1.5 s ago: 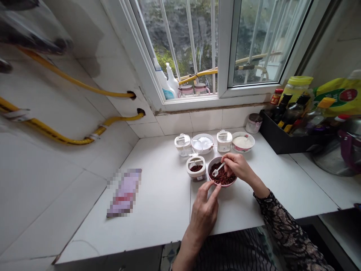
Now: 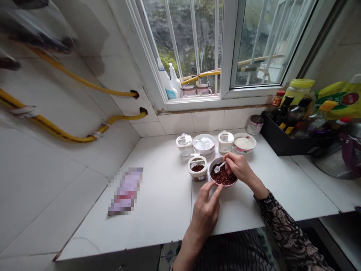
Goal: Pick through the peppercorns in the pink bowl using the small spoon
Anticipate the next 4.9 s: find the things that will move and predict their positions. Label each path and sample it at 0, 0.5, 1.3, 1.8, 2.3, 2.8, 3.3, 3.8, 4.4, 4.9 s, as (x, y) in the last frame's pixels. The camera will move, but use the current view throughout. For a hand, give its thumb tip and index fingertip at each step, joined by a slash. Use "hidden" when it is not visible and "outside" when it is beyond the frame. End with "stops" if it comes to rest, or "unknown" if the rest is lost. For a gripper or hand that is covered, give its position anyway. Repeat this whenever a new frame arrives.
small white plastic spoon: (222, 166) (219, 167) (219, 169) (221, 166) (207, 164) (225, 163) (222, 165) (222, 161) (213, 159) (220, 165)
right hand: (226, 159)/(224, 163) (223, 160)/(222, 163) (223, 162)/(222, 166) (225, 158)/(225, 161) (215, 164)/(210, 165) (229, 157)/(226, 161) (227, 156)/(226, 159) (227, 151)/(227, 155) (223, 155)/(220, 156) (223, 158)/(223, 162)

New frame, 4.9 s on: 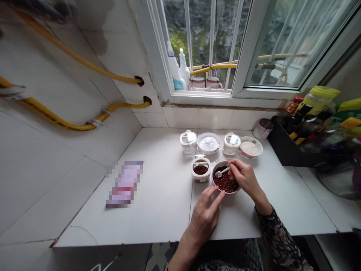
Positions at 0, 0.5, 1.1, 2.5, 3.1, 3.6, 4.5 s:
right hand: (228, 164)/(227, 168) (230, 163)/(229, 167) (231, 163)/(230, 167) (237, 159)/(234, 161) (232, 166)/(230, 169) (234, 161)/(232, 164) (230, 166)/(227, 169)

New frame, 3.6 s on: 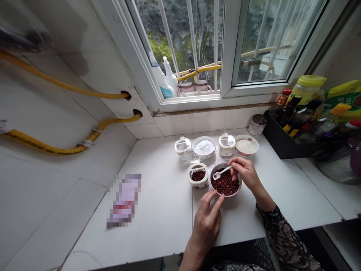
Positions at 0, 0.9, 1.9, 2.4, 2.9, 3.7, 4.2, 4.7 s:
small white plastic spoon: (223, 171) (222, 173) (223, 174) (212, 167) (224, 167) (223, 171) (219, 166) (219, 167)
right hand: (230, 162)/(229, 165) (227, 167)/(224, 170) (229, 166)/(227, 169) (221, 166)/(218, 166) (232, 161)/(230, 163) (230, 165)/(228, 166) (228, 161)/(227, 163) (230, 164)/(226, 165)

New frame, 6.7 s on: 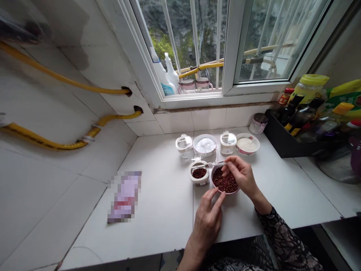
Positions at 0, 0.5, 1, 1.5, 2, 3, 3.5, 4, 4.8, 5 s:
small white plastic spoon: (218, 164) (224, 168) (224, 172) (224, 170) (209, 171) (226, 173) stops
right hand: (227, 162)/(224, 162) (234, 163)/(230, 165) (230, 167)/(227, 169) (232, 162)/(231, 164) (219, 174)/(213, 174) (232, 166)/(229, 169) (229, 170)/(226, 173) (232, 166)/(229, 168) (228, 169)/(226, 171) (230, 166)/(228, 168)

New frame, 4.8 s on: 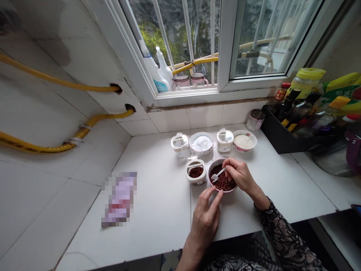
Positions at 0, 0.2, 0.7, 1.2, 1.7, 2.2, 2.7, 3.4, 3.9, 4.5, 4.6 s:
small white plastic spoon: (220, 172) (221, 172) (214, 163) (230, 162) (222, 172) (220, 173) (223, 171) (222, 174) (223, 174) (222, 168) (220, 166)
right hand: (226, 167)/(223, 169) (227, 164)/(226, 166) (223, 160)/(220, 161) (236, 159)/(232, 161) (227, 170)/(224, 176) (226, 170)/(222, 176) (229, 166)/(226, 171) (229, 168)/(226, 170) (228, 168)/(226, 170) (230, 161)/(229, 163) (229, 160)/(227, 162)

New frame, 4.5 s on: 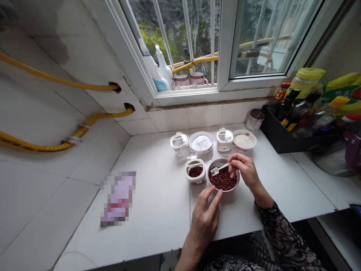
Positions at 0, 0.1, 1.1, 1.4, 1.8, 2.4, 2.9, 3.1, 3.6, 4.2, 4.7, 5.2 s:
small white plastic spoon: (221, 167) (220, 165) (223, 168) (222, 169) (215, 163) (219, 170) (222, 169) (221, 168) (205, 171) (221, 171) (222, 169) (205, 168)
right hand: (230, 161)/(228, 163) (229, 160)/(227, 162) (230, 164)/(226, 168) (229, 164)/(227, 166) (225, 162)/(222, 162) (227, 165)/(223, 169) (228, 164)/(226, 166) (229, 162)/(227, 164) (216, 174)/(209, 174) (227, 166)/(223, 169) (229, 163)/(227, 166) (217, 169)/(212, 170)

